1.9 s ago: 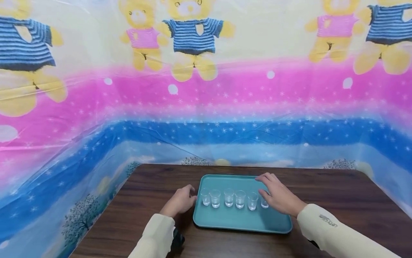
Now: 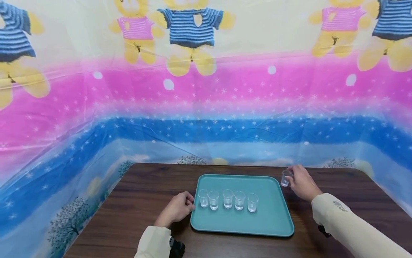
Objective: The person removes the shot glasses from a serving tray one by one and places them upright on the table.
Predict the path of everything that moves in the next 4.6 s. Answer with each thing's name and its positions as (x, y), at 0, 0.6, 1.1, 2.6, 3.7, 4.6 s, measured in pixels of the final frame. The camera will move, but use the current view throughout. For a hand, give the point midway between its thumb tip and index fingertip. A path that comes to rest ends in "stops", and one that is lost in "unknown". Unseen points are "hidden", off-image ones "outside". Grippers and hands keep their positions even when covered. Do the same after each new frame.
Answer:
clear shot glass: (252, 203) (252, 203) (252, 203) (253, 203) (290, 189) (289, 189)
right hand: (278, 171) (278, 174) (277, 174) (247, 195) (283, 182) (277, 181)

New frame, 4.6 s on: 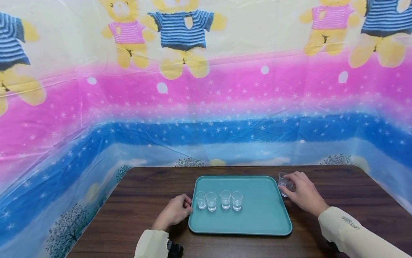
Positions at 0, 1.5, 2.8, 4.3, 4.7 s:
clear shot glass: (238, 201) (237, 202) (285, 193) (286, 195) (290, 196)
right hand: (274, 180) (229, 194) (276, 185) (266, 182) (250, 185)

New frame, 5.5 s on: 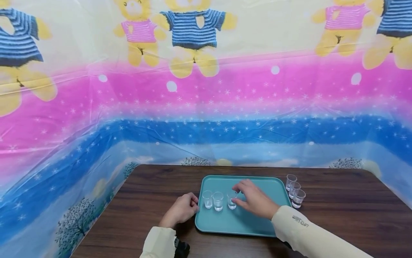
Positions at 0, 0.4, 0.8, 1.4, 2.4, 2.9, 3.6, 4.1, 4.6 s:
clear shot glass: (232, 201) (240, 200) (268, 196) (295, 204) (303, 209) (303, 207) stops
right hand: (227, 193) (235, 192) (262, 189) (288, 196) (295, 199) (277, 192) (248, 194) (224, 193) (212, 194)

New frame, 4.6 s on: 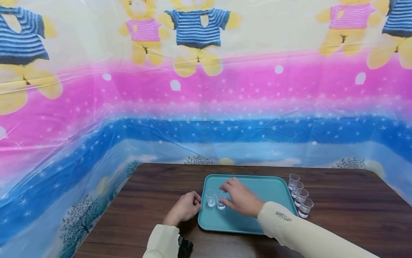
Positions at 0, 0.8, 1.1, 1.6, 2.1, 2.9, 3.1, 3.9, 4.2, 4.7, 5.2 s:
clear shot glass: (221, 201) (237, 200) (249, 200) (265, 201) (285, 205) (311, 214) (313, 216) stops
right hand: (215, 193) (230, 191) (240, 191) (255, 191) (275, 195) (298, 202) (299, 204) (288, 196) (277, 193) (257, 190) (239, 191)

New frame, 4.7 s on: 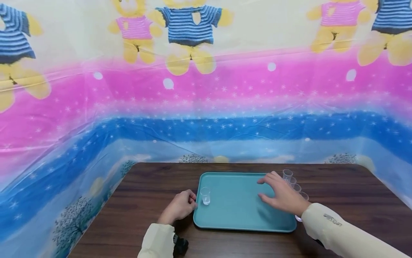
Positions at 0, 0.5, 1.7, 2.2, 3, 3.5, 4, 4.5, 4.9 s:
clear shot glass: (205, 196) (205, 196) (205, 196) (206, 197) (233, 195) (252, 198) (270, 204) (287, 208) (298, 214)
right hand: (251, 187) (234, 188) (201, 189) (198, 190) (224, 187) (243, 190) (261, 196) (277, 200) (288, 205)

